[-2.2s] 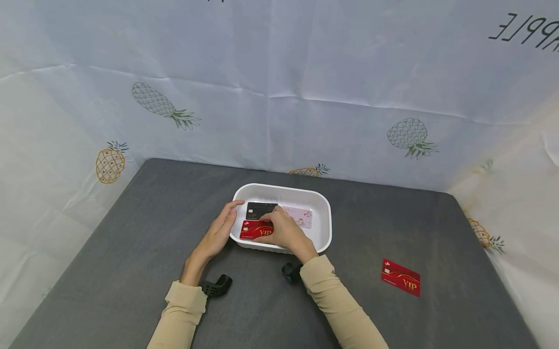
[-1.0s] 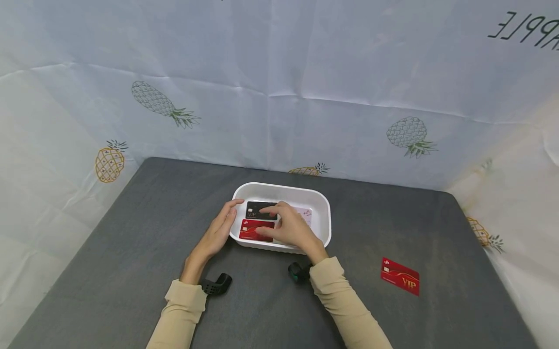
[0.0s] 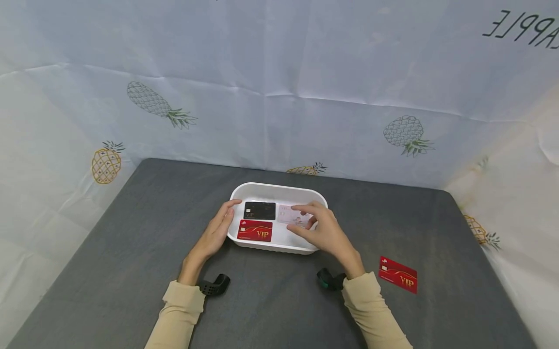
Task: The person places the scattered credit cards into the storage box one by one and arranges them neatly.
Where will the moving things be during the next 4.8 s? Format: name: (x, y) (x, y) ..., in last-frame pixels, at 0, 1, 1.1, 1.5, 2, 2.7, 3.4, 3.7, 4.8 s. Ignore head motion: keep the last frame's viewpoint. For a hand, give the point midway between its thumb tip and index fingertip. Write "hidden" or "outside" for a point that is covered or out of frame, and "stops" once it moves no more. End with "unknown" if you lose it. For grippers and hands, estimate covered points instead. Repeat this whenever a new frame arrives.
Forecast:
right hand: (290, 222) (329, 232) (334, 234) (354, 242) (392, 265) (399, 276) stops

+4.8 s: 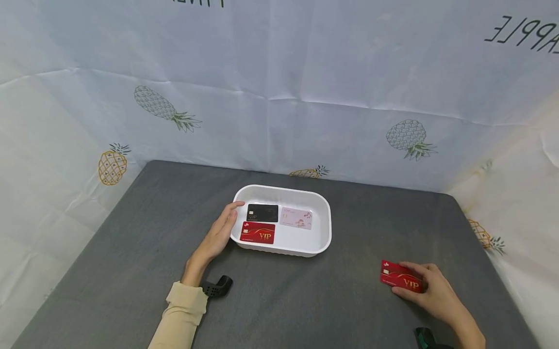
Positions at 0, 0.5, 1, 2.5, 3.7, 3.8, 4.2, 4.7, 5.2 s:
red VIP credit card: (401, 277) (398, 275) (387, 258) (342, 221) (308, 217) (307, 217) (298, 221) (295, 230) (296, 233)
right hand: (400, 280) (397, 278) (387, 262) (340, 224) (306, 221) (304, 221) (295, 226) (292, 232) (293, 236)

